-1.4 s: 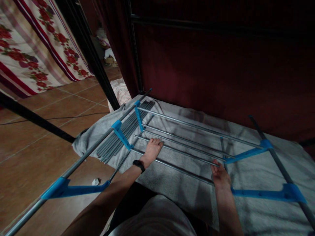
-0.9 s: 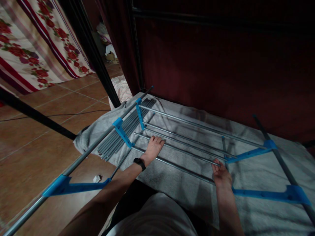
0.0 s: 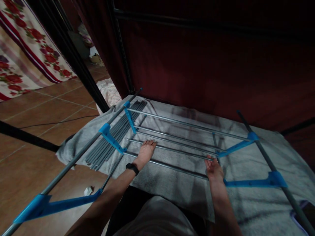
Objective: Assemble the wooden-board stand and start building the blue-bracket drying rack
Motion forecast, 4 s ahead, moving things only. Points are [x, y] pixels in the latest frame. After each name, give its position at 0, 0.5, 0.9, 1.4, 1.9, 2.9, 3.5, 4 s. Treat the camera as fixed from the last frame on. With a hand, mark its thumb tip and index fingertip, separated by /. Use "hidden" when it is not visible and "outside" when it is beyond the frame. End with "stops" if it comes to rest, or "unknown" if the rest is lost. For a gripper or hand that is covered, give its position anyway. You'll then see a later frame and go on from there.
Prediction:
left hand: [153, 147]/[156, 145] [153, 146]/[155, 145] [151, 146]/[154, 144] [146, 144]/[149, 143] [136, 144]/[138, 141] stops
right hand: [214, 159]/[214, 159] [214, 158]/[213, 159] [215, 157]/[214, 159] [215, 158]/[214, 159] [217, 158]/[216, 158] [225, 152]/[224, 154] [226, 152]/[227, 155] [226, 149]/[227, 153]

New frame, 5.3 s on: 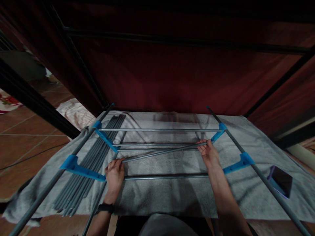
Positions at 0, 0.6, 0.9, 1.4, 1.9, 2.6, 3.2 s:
thin gray metal rod: [159, 153] [159, 153] [161, 155] [159, 155] [159, 154] [165, 158] [158, 152]
left hand: [122, 164]/[124, 160] [120, 166]/[125, 160] [120, 169]/[126, 162] [118, 169]/[124, 164] [118, 162]/[115, 158] [114, 159]/[114, 157] [112, 160]/[112, 157]
right hand: [208, 139]/[205, 141] [209, 140]/[204, 144] [209, 143]/[205, 146] [207, 143]/[203, 145] [203, 146]/[202, 147] [204, 153]/[203, 153] [202, 143]/[202, 144]

